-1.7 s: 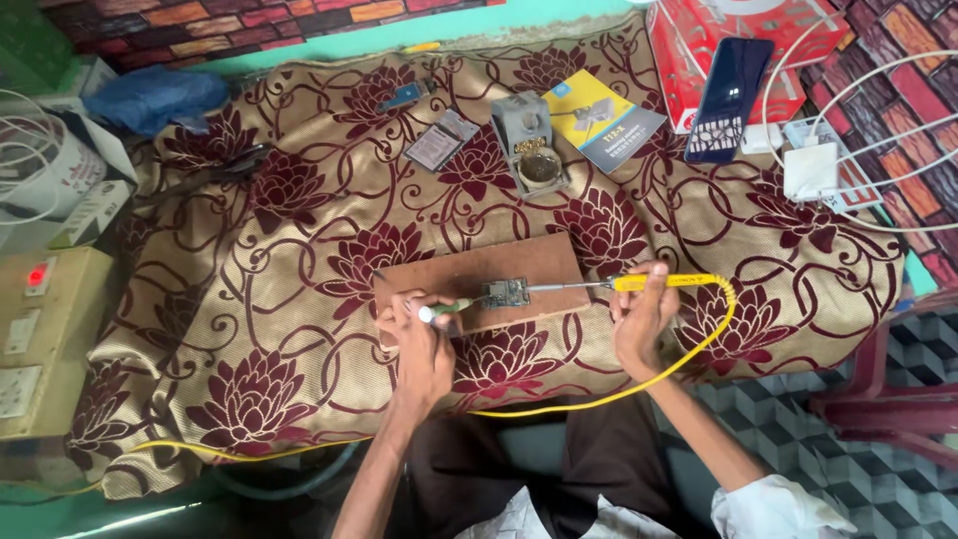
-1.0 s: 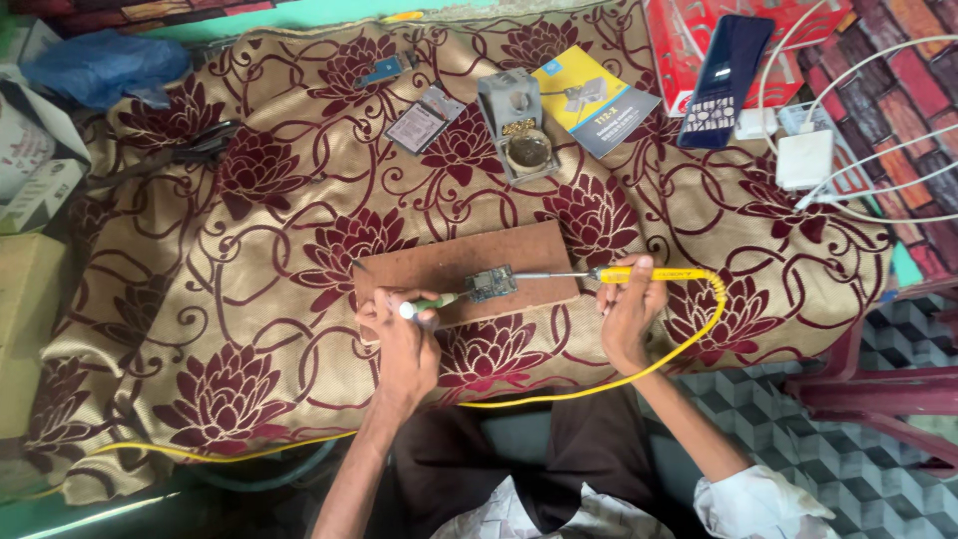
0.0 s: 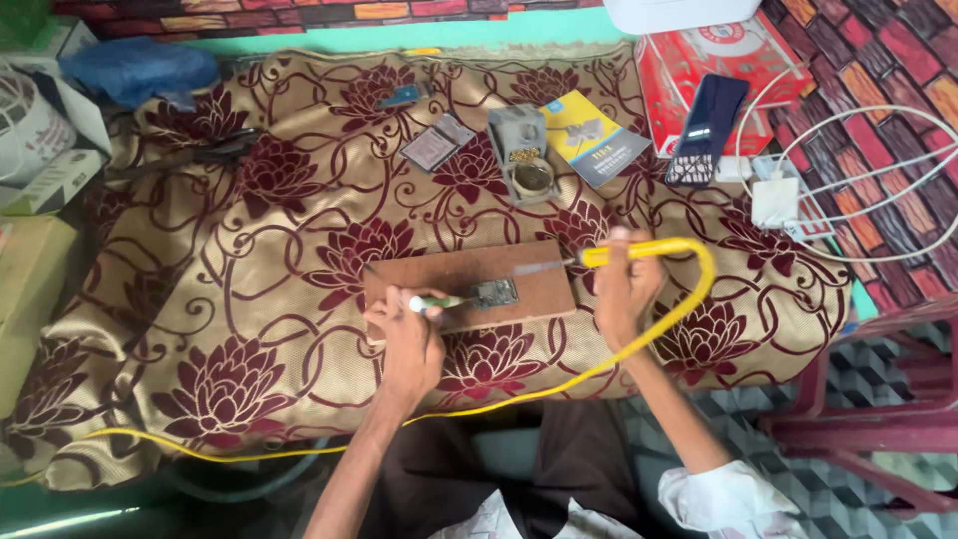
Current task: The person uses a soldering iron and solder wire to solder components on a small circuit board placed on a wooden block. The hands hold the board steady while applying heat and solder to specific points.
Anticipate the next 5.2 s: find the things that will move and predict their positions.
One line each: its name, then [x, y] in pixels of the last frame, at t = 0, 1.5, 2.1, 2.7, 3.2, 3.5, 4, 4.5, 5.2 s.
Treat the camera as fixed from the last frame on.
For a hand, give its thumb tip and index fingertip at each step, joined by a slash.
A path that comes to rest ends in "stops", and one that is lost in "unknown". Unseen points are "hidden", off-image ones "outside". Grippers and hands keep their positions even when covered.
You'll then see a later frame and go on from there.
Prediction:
yellow soldering iron: [597, 256] [616, 280] [600, 289] [588, 251] [590, 199] [581, 202] [605, 253] [605, 285] [610, 288]
left hand: [431, 329]/[440, 302] [424, 324]/[434, 306] [417, 328]/[427, 308] [421, 330]/[422, 306] [413, 325]/[407, 294] [414, 321]/[420, 307] [418, 326]/[423, 303] [421, 327]/[429, 311] [425, 326]/[430, 308]
right hand: [617, 237]/[611, 255] [650, 271]/[623, 276] [627, 272]/[612, 286] [611, 231]/[603, 253] [597, 202]/[599, 192] [587, 206]/[587, 198] [638, 252]/[613, 249] [638, 268]/[614, 281] [642, 267]/[618, 281]

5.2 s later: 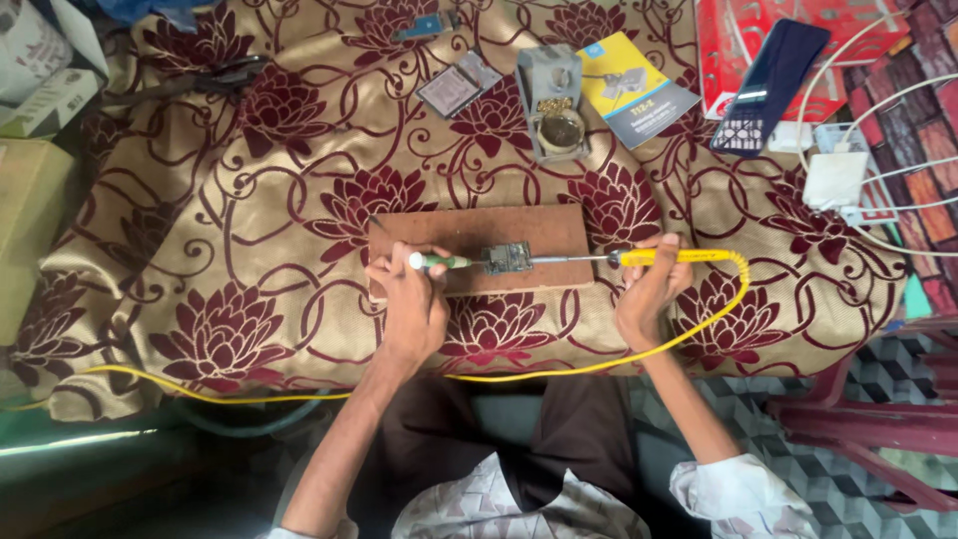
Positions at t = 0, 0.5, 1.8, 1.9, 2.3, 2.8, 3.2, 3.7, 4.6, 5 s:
yellow soldering iron: [635, 258] [636, 265] [634, 251] [634, 252] [648, 256] [623, 260] [622, 270] [618, 259] [607, 271] [609, 273]
green and white screwdriver: [442, 262] [445, 260] [449, 258] [449, 257] [447, 255] [464, 258] [445, 243] [471, 253] [430, 234] [426, 237]
left hand: [434, 282]/[441, 264] [433, 281]/[444, 267] [439, 277]/[449, 260] [439, 276]/[447, 261] [439, 273]/[446, 253] [458, 274]/[465, 251] [441, 267]/[449, 239] [469, 263]/[475, 250] [426, 243]/[430, 223] [422, 232]/[431, 226]
right hand: [674, 238]/[645, 251] [658, 248]/[652, 264] [655, 230]/[651, 268] [655, 234]/[648, 271] [678, 236]/[665, 269] [650, 237]/[636, 262] [643, 263]/[630, 273] [638, 248]/[630, 264] [627, 262]/[619, 278] [629, 263]/[621, 281]

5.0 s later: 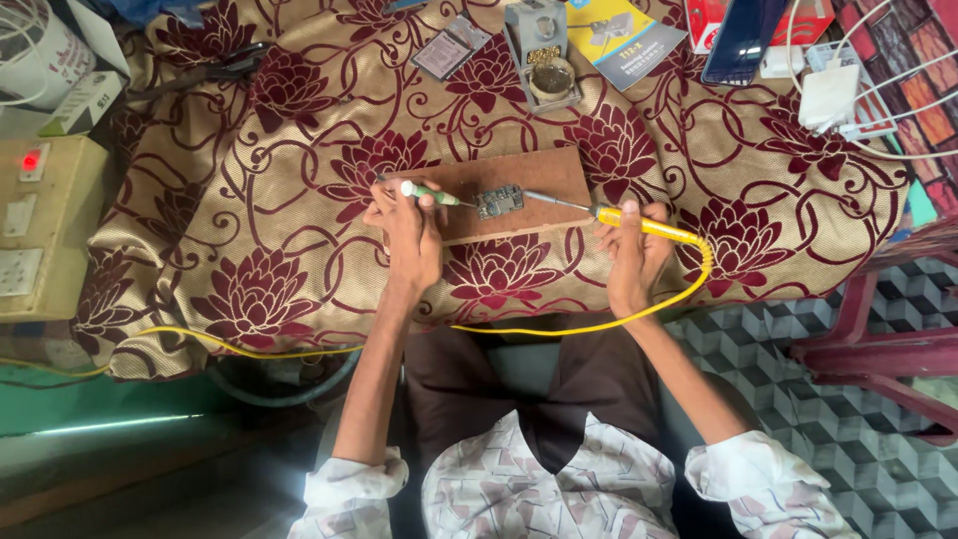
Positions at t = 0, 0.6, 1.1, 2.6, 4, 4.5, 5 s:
yellow soldering iron: [611, 217] [612, 216] [621, 220] [589, 188] [658, 151] [621, 100] [607, 110]
left hand: [427, 189]/[435, 185] [432, 196]/[437, 194] [433, 211]/[439, 191] [444, 209]/[444, 192] [436, 220]/[439, 195] [429, 217]/[437, 210] [427, 227]/[434, 211]
right hand: [630, 204]/[623, 224] [636, 206]/[624, 219] [634, 224]/[632, 214] [595, 174]/[598, 190] [667, 141]/[666, 150] [617, 99]/[622, 79] [607, 117]/[611, 98]

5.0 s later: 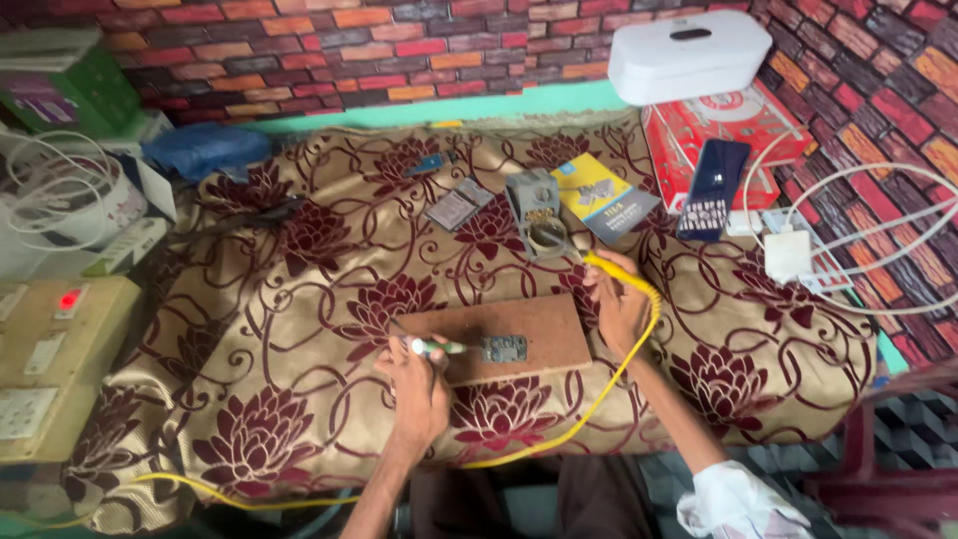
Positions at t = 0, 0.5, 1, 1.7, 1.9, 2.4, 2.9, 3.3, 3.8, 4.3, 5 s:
yellow soldering iron: [596, 260] [631, 339] [629, 362] [632, 371] [622, 369] [614, 347] [617, 335] [616, 373] [607, 348] [610, 364] [614, 355]
green and white screwdriver: [440, 346] [440, 353] [440, 364] [449, 363] [449, 360] [446, 351] [476, 366] [468, 354] [456, 357] [456, 358] [465, 351]
small circuit board: [504, 349] [504, 349] [504, 349] [504, 349] [504, 349] [509, 341] [524, 358] [523, 357] [513, 350] stops
left hand: [433, 364]/[440, 348] [435, 375]/[438, 355] [435, 381]/[439, 359] [442, 383]/[444, 358] [444, 379]/[446, 360] [432, 373]/[438, 343] [469, 383]/[481, 357] [457, 389]/[465, 349] [444, 386]/[455, 353] [446, 380]/[457, 353] [456, 378]/[460, 337]
right hand: [596, 267]/[599, 250] [664, 338]/[638, 330] [661, 361]/[641, 351] [657, 381]/[647, 375] [647, 365]/[633, 356] [641, 342]/[622, 339] [645, 338]/[625, 331] [640, 371]/[623, 367] [625, 344]/[613, 338] [632, 361]/[619, 356] [644, 349]/[627, 347]

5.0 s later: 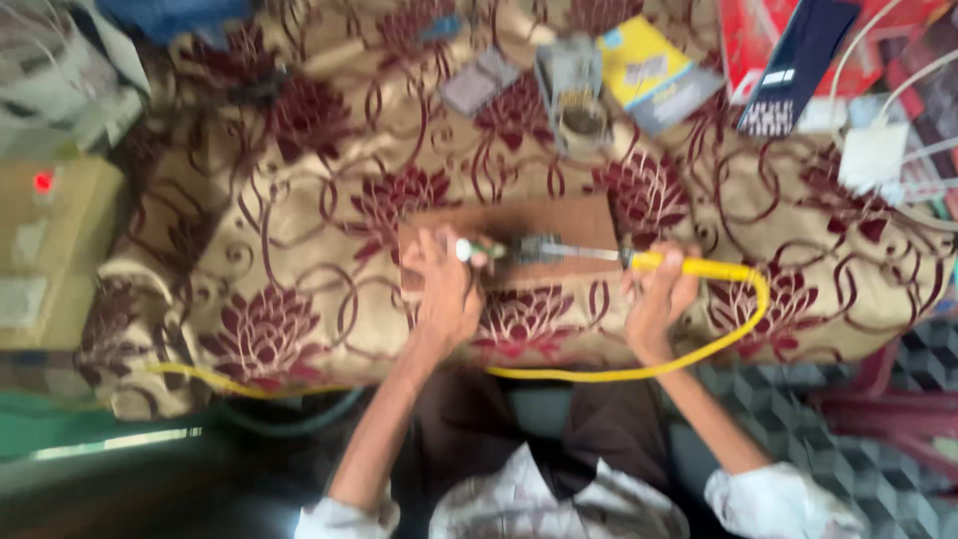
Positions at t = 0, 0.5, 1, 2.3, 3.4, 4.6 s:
yellow soldering iron: [645, 260] [631, 275] [606, 249] [611, 269] [618, 252] [584, 227]
green and white screwdriver: [482, 250] [481, 258] [495, 247] [498, 238] [495, 237] [472, 228]
left hand: [471, 278]/[477, 235] [474, 277]/[483, 249] [480, 279]/[499, 246] [484, 260]/[496, 235] [484, 258]/[496, 234] [432, 251]/[476, 226]
right hand: [680, 255]/[659, 252] [649, 269]/[639, 265] [614, 232]/[623, 250] [623, 255]/[629, 269] [628, 230]/[632, 258] [566, 204]/[578, 229]

